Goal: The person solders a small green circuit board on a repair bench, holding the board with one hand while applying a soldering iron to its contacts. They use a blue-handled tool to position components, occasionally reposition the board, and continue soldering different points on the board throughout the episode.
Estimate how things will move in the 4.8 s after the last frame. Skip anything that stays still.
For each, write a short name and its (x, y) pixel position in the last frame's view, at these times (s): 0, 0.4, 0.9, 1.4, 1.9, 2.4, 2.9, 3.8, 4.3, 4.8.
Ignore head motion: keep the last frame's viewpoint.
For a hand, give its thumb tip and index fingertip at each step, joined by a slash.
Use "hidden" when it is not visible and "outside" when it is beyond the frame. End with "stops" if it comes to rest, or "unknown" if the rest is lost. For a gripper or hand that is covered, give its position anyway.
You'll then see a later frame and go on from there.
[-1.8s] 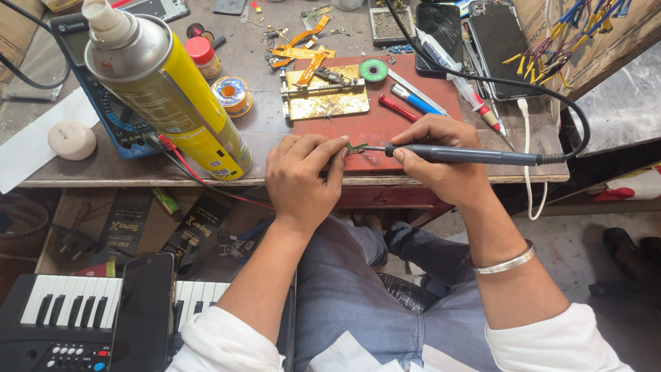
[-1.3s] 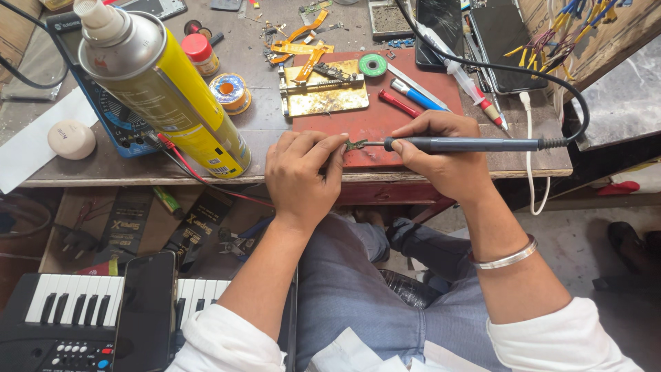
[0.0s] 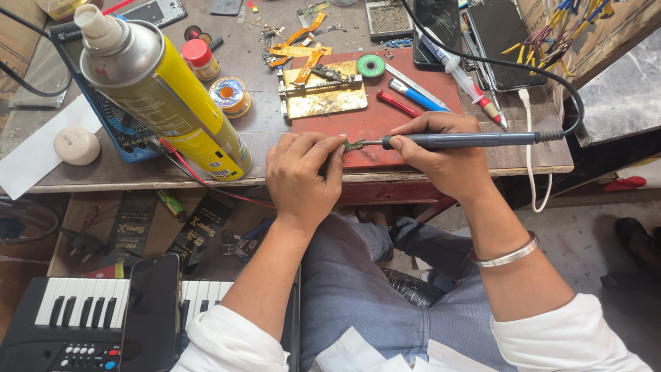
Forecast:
blue-grey soldering iron: (460, 141) (457, 137) (460, 139) (456, 139) (459, 136) (458, 142) (451, 168) (435, 183) (432, 192) (438, 183)
right hand: (397, 140)/(398, 133) (395, 139)/(396, 132) (398, 140)/(398, 132) (394, 141)/(395, 132) (396, 136)/(397, 128) (398, 141)/(399, 133) (391, 152)/(397, 142) (383, 162)/(390, 148) (378, 169)/(379, 153) (383, 163)/(388, 149)

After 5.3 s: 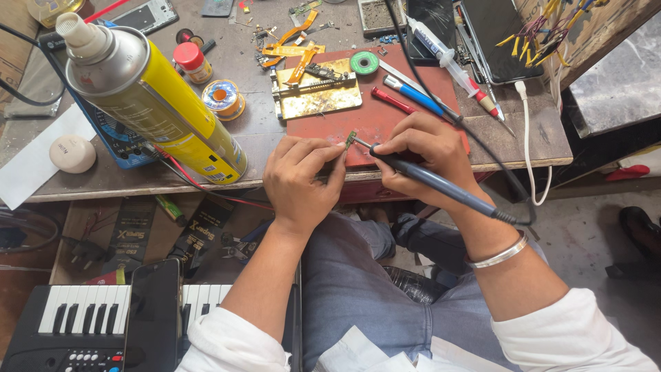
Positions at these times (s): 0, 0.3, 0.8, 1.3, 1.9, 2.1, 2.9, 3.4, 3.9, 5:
blue-grey soldering iron: (434, 181) (432, 186) (431, 180) (430, 180) (436, 174) (436, 174) (440, 164) stops
right hand: (381, 164)/(382, 150) (378, 166)/(381, 150) (381, 163)/(382, 148) (378, 160)/(381, 145) (381, 156)/(386, 142) (382, 156)/(386, 141) (382, 150)/(390, 138) stops

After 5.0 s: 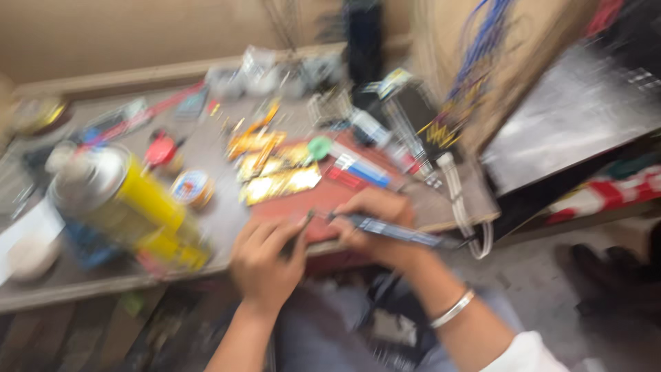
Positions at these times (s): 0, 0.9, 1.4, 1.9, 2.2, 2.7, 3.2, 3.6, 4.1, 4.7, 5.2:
blue-grey soldering iron: (390, 229) (381, 223) (382, 223) (384, 225) (387, 227) (406, 224) (407, 224) (403, 226) (403, 229) (396, 236) (397, 233)
right hand: (339, 223)/(346, 213) (343, 212)/(348, 203) (347, 218)/(349, 206) (345, 218)/(348, 207) (347, 218)/(348, 209) (354, 214)/(355, 205) (354, 218)/(353, 207) (351, 225)/(350, 211) (353, 231)/(348, 217) stops

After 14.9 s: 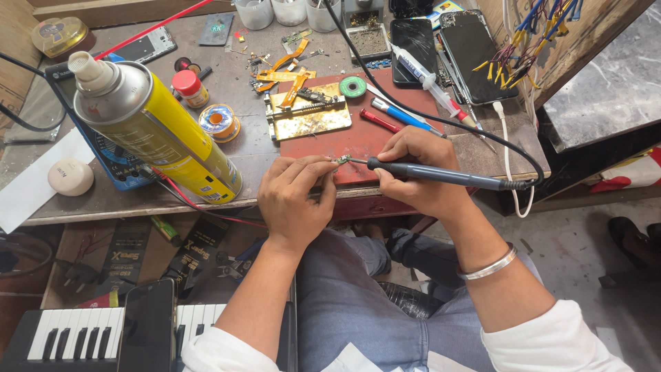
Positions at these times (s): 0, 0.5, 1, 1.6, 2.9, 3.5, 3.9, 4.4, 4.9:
right hand: (381, 171)/(391, 160) (376, 171)/(384, 158) (376, 172)/(383, 159) (376, 173)/(381, 161) (378, 181)/(379, 170) stops

